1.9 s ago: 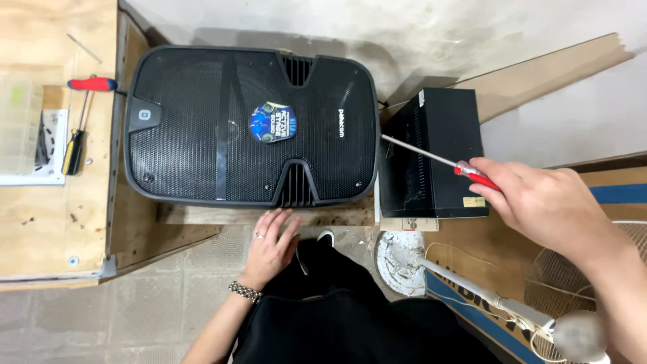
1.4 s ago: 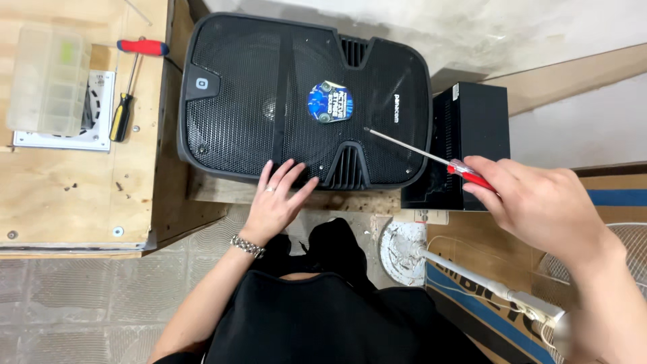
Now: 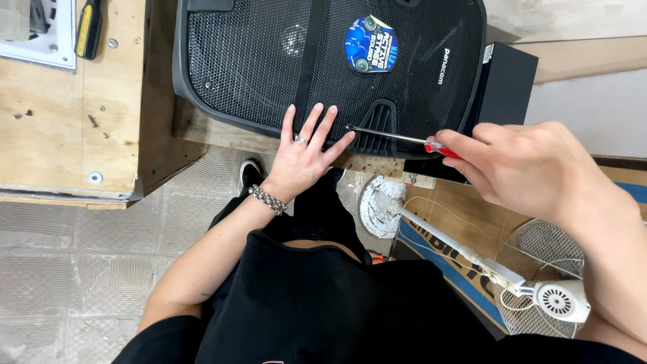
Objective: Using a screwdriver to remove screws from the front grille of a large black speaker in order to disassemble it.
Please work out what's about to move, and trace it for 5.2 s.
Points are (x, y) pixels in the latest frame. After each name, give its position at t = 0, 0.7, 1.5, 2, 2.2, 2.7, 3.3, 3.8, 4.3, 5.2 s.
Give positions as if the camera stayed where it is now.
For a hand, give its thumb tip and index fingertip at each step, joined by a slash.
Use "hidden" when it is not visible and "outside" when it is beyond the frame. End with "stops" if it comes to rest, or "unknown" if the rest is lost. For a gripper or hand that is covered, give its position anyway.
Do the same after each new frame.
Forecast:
long screwdriver with red and clear handle: (425, 143) (428, 142) (388, 138) (392, 132) (381, 139) (375, 134) (376, 132) (365, 131) (386, 130) (369, 125)
right hand: (454, 147)/(453, 143) (458, 147)/(459, 144) (431, 135)/(420, 141) (439, 140)/(432, 126) (418, 131)/(430, 148) (411, 129)/(421, 143) (434, 138)/(415, 142) (433, 147)/(410, 142) (443, 133)/(433, 143) (429, 126)/(418, 129)

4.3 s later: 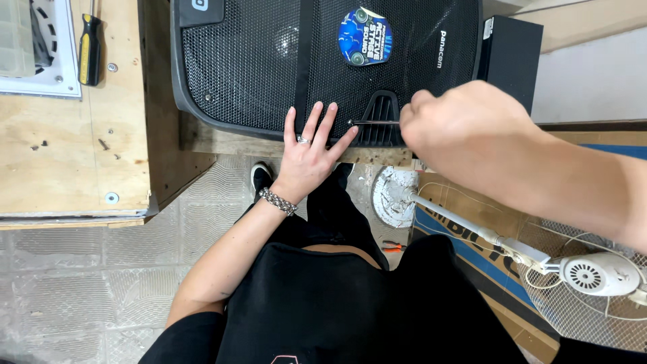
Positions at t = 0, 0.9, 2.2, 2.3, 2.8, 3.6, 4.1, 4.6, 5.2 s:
long screwdriver with red and clear handle: (388, 122) (371, 119) (380, 119) (384, 120) (376, 126) (370, 119) (366, 124) (367, 127) (361, 127)
right hand: (447, 119)/(438, 130) (432, 113)/(422, 118) (416, 108)/(431, 112) (420, 109)/(439, 121) (407, 116)/(419, 117) (393, 104)/(410, 116) (402, 112)/(409, 119) (393, 110)/(394, 111) (392, 117)/(393, 116)

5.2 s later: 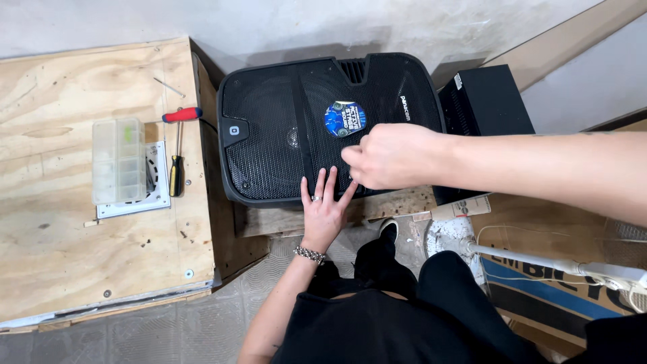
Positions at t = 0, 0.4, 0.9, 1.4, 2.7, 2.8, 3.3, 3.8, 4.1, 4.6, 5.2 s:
long screwdriver with red and clear handle: (352, 175) (358, 172) (358, 173) (367, 169) hidden hidden hidden (359, 170) hidden hidden hidden
right hand: (371, 162)/(373, 161) (379, 159)/(390, 160) (381, 173)/(385, 168) (388, 168)/(400, 172) (371, 153)/(380, 160) (373, 153)/(383, 160) (368, 154)/(378, 160) (371, 159)/(385, 160) (366, 164)/(383, 172) (364, 170)/(372, 177) (372, 168)/(382, 171)

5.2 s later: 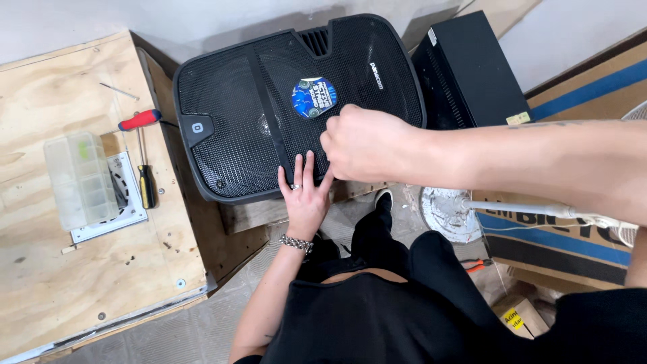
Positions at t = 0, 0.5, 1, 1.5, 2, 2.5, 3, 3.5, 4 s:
right hand: (346, 149)/(357, 151) (349, 136)/(363, 141) (342, 137)/(360, 140) (343, 144)/(355, 145) (346, 142)/(348, 142) (354, 138)/(372, 146) (359, 135)/(379, 144) (342, 156)/(356, 154) (347, 149)/(354, 145)

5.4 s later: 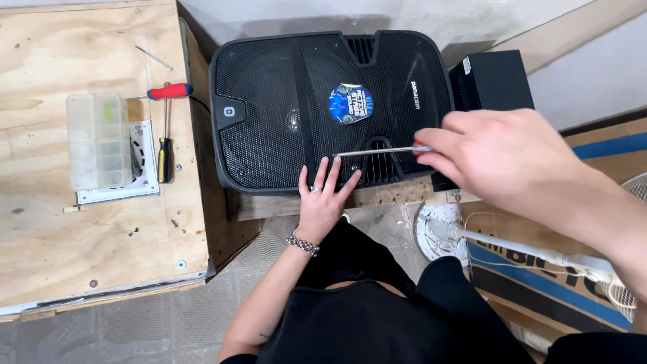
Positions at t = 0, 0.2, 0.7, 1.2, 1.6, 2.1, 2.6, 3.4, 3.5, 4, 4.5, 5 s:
long screwdriver with red and clear handle: (414, 149) (448, 145) (435, 155) (353, 170) (309, 168) (274, 164) (272, 163) (272, 167) (271, 166) (269, 164) (241, 168) (217, 172)
left hand: (333, 188)/(358, 170) (332, 200)/(353, 174) (306, 221)/(307, 209) (262, 221)/(266, 209) (260, 211)/(267, 192) (264, 204)/(270, 184) (258, 198)/(268, 181) stops
right hand: (423, 160)/(431, 149) (459, 158)/(458, 143) (451, 163)/(443, 150) (368, 179)/(363, 165) (320, 174)/(320, 161) (277, 170)/(282, 158) (275, 170)/(282, 157) (276, 175)/(282, 161) (276, 174)/(282, 161) (275, 170)/(281, 160) (256, 167)/(268, 168) (230, 164)/(246, 165)

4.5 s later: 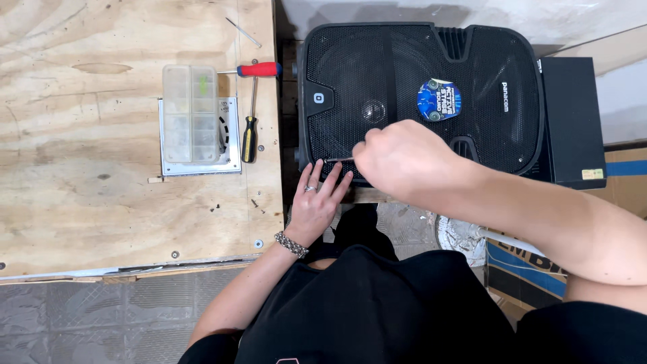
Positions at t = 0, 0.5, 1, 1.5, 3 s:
long screwdriver with red and clear handle: (348, 160) (328, 162) (330, 158) (328, 160) (333, 157)
right hand: (365, 160)/(375, 163) (342, 155)/(357, 158) (351, 161)/(359, 161) (351, 159)/(366, 164) (359, 162)/(368, 162)

